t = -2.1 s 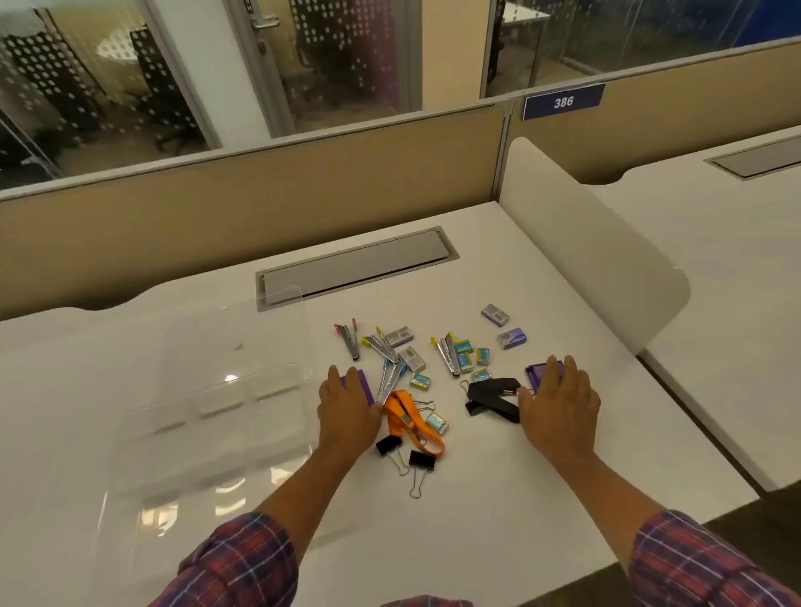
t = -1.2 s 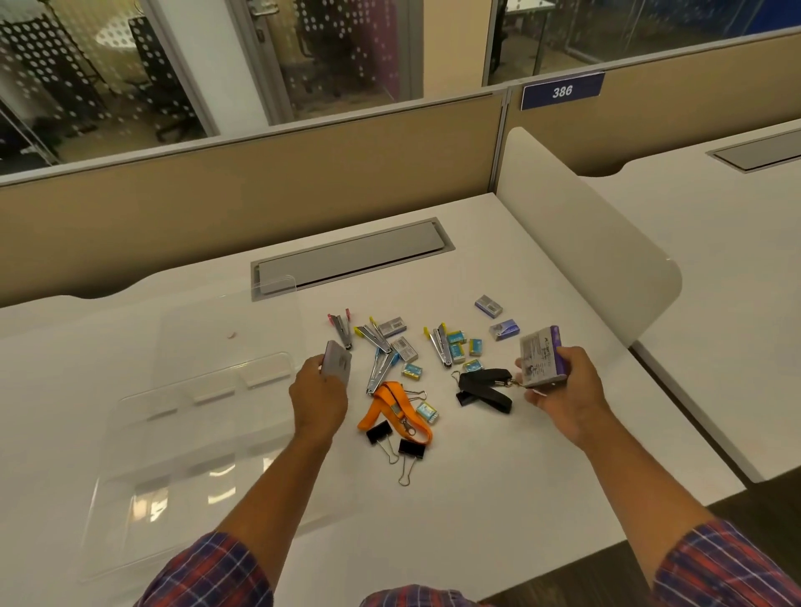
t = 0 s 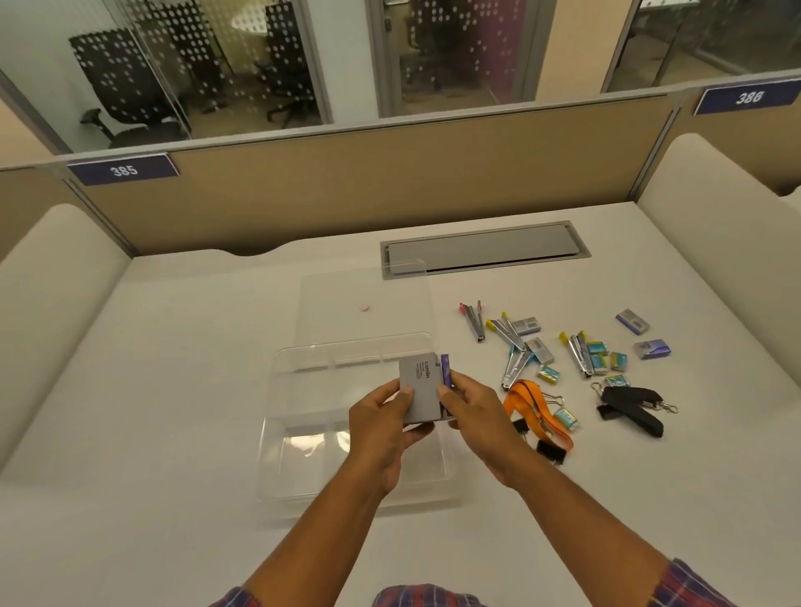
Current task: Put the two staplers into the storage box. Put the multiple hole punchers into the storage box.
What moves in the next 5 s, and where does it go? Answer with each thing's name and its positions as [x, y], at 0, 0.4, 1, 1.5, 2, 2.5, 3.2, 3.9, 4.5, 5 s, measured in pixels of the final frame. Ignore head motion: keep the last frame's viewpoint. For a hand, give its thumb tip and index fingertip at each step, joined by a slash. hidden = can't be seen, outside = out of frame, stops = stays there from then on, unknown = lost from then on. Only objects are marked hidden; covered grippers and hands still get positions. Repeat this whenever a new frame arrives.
grey and purple flat case: [421, 387] [389, 392] [399, 371] [402, 372] stops
grey and purple flat case: [446, 377] [411, 396] hidden hidden hidden hidden hidden hidden hidden hidden
pink-tipped stapler: [473, 320] [473, 320] [473, 320] [473, 320] [473, 320] [473, 320] [473, 320] [475, 313] [475, 304] [455, 329]
yellow-tipped stapler: [578, 353] [578, 353] [578, 353] [578, 353] [578, 353] [578, 353] [578, 353] [571, 342] [570, 327] [529, 329]
left hand: [406, 391]/[409, 380] [374, 395]/[373, 382] [358, 376]/[355, 364] [356, 392]/[352, 361] [357, 392]/[351, 362] [363, 390]/[348, 356] [479, 358]/[464, 322] [493, 323]/[468, 319] [485, 314]/[476, 315] [465, 343]/[456, 332]
right hand: [438, 385]/[427, 367] [382, 429]/[388, 347] [405, 409]/[398, 341] [413, 399]/[399, 351] [407, 397]/[404, 353] [401, 398]/[409, 353] [530, 372]/[551, 339] [572, 356]/[586, 347] [565, 332]/[572, 330] [517, 338]/[526, 324]

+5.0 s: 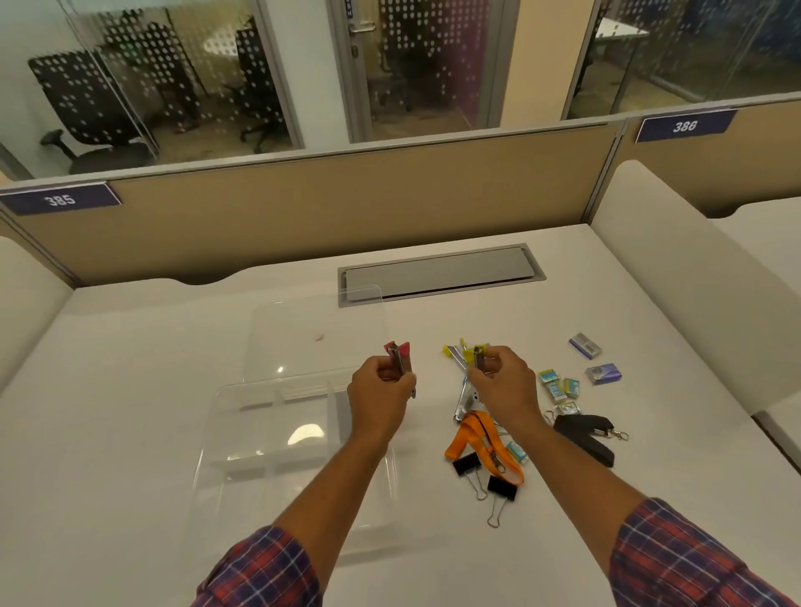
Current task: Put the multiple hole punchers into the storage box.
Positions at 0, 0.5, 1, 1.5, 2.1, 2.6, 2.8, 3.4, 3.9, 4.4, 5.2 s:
pink-tipped stapler: [400, 363] [262, 409] [198, 439] [221, 433] [303, 406] [324, 411] [315, 419] stops
yellow-tipped stapler: [478, 359] [362, 397] [291, 409] [286, 424] stops
blue-tipped stapler: [466, 399] [466, 399] [466, 399] [466, 399] [466, 399] [466, 399] [466, 399] [466, 399] [481, 387] [451, 379] [371, 373]
yellow-tipped stapler: [458, 355] [458, 355] [458, 355] [458, 355] [458, 355] [458, 355] [458, 355] [458, 355] [458, 355] [458, 355] [441, 355]
left hand: [410, 378]/[401, 366] [274, 425]/[261, 412] [205, 457]/[195, 443] [228, 449]/[219, 436] [297, 422]/[293, 425] [316, 418]/[310, 419] [318, 412]/[309, 404] [448, 403]/[427, 371] [486, 399]/[469, 396] [456, 383]/[448, 391] [375, 374]/[369, 373]
right hand: [465, 369]/[474, 355] [351, 396]/[369, 374] [282, 412]/[296, 398] [287, 408]/[299, 403] [363, 416]/[375, 385] [363, 429]/[378, 386] [368, 426]/[384, 384] [480, 412]/[499, 376] [540, 407]/[559, 375] [489, 375]/[495, 351] [447, 359]/[457, 359]

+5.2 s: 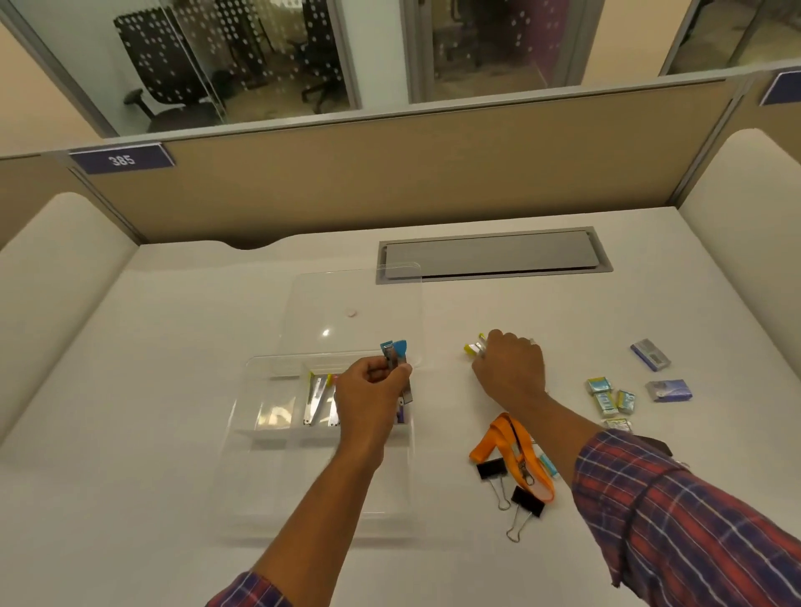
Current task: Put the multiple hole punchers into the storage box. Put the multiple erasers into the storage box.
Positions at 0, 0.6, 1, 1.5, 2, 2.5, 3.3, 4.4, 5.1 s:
blue-tipped stapler: [397, 363] [273, 370] [239, 388] [260, 384] [338, 386] [348, 384] [338, 397] stops
yellow-tipped stapler: [478, 348] [354, 355] [310, 381] [324, 389] hidden hidden [325, 385] stops
left hand: [402, 364]/[395, 362] [276, 374]/[270, 370] [244, 392]/[235, 389] [270, 392]/[257, 396] [334, 392]/[326, 400] [342, 396]/[336, 389] [440, 407]/[421, 365] [548, 411]/[550, 404] [556, 414]/[558, 424]
right hand: [484, 353]/[495, 354] [339, 363]/[356, 360] [302, 387]/[318, 384] [340, 378]/[341, 364] [377, 404]/[379, 385] [371, 424]/[383, 389] [456, 419]/[478, 376] [636, 423]/[629, 379] [638, 422]/[629, 385]

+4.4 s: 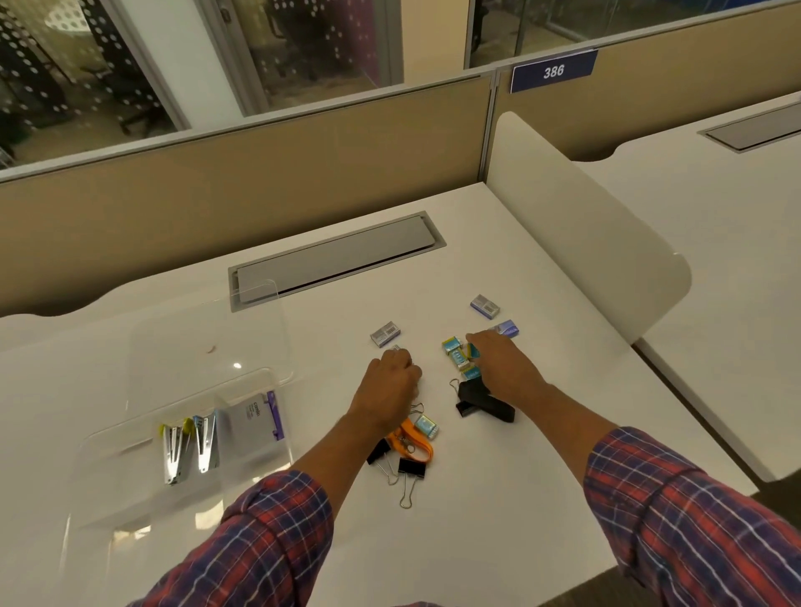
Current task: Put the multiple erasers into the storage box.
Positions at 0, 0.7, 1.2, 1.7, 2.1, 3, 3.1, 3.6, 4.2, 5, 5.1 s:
small teal and yellow box: hidden hidden hidden [405, 380] hidden hidden hidden [390, 364] hidden hidden hidden
small teal and yellow box: [427, 427] [427, 427] [429, 424] [403, 365] hidden hidden hidden hidden hidden hidden hidden
small teal and yellow box: [471, 352] [478, 356] [489, 358] [509, 351] [503, 350] [488, 349] [493, 351] hidden hidden hidden hidden
small teal and yellow box: [452, 345] [452, 345] [452, 345] [452, 345] [452, 345] [438, 332] [435, 323] [395, 348] [334, 384] [82, 548] [44, 569]
small teal and yellow box: [459, 359] [459, 359] [459, 359] [459, 359] [459, 359] [459, 359] [459, 359] [461, 358] [426, 348] [139, 504] [107, 536]
small teal and yellow box: [471, 372] [471, 372] [471, 372] [471, 372] [478, 368] [496, 357] hidden hidden hidden hidden hidden
left hand: [413, 381]/[414, 375] [412, 381]/[417, 390] [444, 422]/[425, 413] [408, 351]/[423, 361] [433, 339]/[437, 339] [445, 337]/[436, 323] [439, 328]/[431, 319] [393, 345]/[403, 332] [336, 387]/[334, 361] [100, 562]/[85, 515] [67, 580]/[50, 533]
right hand: [484, 367]/[471, 332] [487, 365]/[474, 337] [489, 365]/[485, 351] [495, 330]/[493, 342] [451, 366]/[477, 358] [488, 341]/[475, 339] [492, 331]/[480, 337] [452, 358]/[471, 355] [420, 356]/[431, 358] [141, 520]/[147, 511] [116, 545]/[120, 535]

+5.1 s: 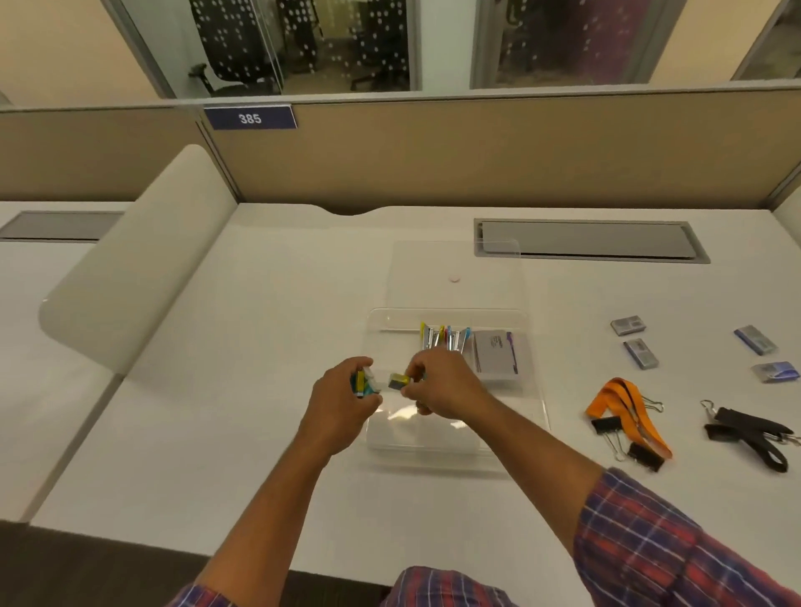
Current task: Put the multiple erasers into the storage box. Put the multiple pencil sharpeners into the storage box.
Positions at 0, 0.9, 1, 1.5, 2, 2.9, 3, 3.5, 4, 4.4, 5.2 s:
small teal and yellow box: [363, 383] [385, 400] [393, 407] hidden hidden hidden hidden hidden hidden hidden hidden
grey and blue eraser: [641, 354] [641, 354] [641, 354] [641, 354] [641, 354] [641, 354] [641, 354] [632, 335] [623, 315] [628, 307] hidden
grey and blue eraser: [755, 339] [755, 339] [755, 339] [755, 339] [755, 339] [755, 339] [755, 339] [755, 339] [755, 339] [747, 333] [721, 331]
grey and blue eraser: [776, 372] [776, 372] [776, 372] [776, 372] [776, 372] [776, 372] [776, 372] [775, 360] [781, 352] [760, 350] [720, 345]
left hand: [380, 397]/[370, 361] [379, 412]/[392, 387] [384, 413]/[398, 392] [408, 404]/[402, 364] [446, 389]/[429, 339] [656, 370]/[641, 325] [661, 371]/[647, 332] [658, 355]/[655, 342] [632, 316]/[623, 304] [641, 325]/[637, 312] [641, 324]/[630, 314]
right hand: [407, 391]/[410, 385] [430, 371]/[425, 373] [432, 375]/[427, 378] [435, 380]/[438, 373] [460, 383]/[484, 340] [695, 367]/[737, 335] [711, 369]/[753, 342] [755, 375]/[765, 361] [772, 343]/[788, 339] [751, 337]/[761, 329] [725, 329]/[725, 342]

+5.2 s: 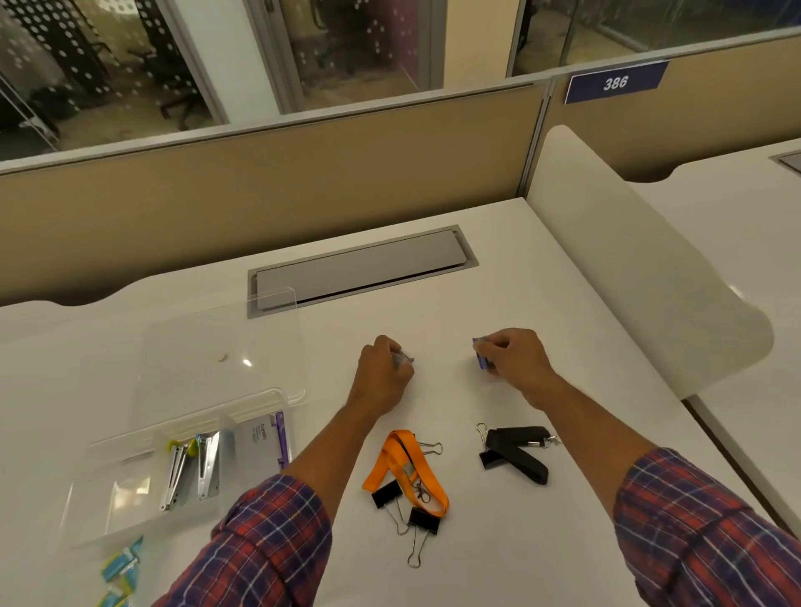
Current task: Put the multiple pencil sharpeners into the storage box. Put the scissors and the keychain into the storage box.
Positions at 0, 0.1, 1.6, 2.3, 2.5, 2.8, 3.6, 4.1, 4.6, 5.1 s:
grey and blue eraser: [402, 359] [395, 362] [53, 492] hidden hidden hidden [120, 485] stops
grey and blue eraser: hidden hidden [40, 502] hidden hidden hidden [132, 494] stops
orange lanyard: [405, 469] [405, 469] [405, 469] [405, 469] [405, 469] [405, 469] [405, 469] [417, 470] stops
black lanyard: [517, 451] [517, 451] [517, 451] [517, 451] [517, 451] [517, 451] [517, 451] [507, 444] [506, 434] [511, 430]
left hand: [407, 363]/[397, 352] [400, 366]/[390, 359] [42, 513]/[33, 476] [118, 488]/[117, 449] [118, 491]/[109, 446] [135, 496]/[115, 442] [372, 470]/[349, 422] [422, 455]/[388, 442] [407, 439]/[395, 438] [397, 458]/[396, 443]
right hand: [478, 346]/[481, 360] [464, 347]/[465, 357] [84, 519]/[102, 484] [155, 488]/[161, 458] [154, 495]/[169, 451] [167, 499]/[185, 441] [427, 470]/[446, 426] [507, 474]/[513, 426] [516, 447]/[517, 436] [541, 432]/[530, 425]

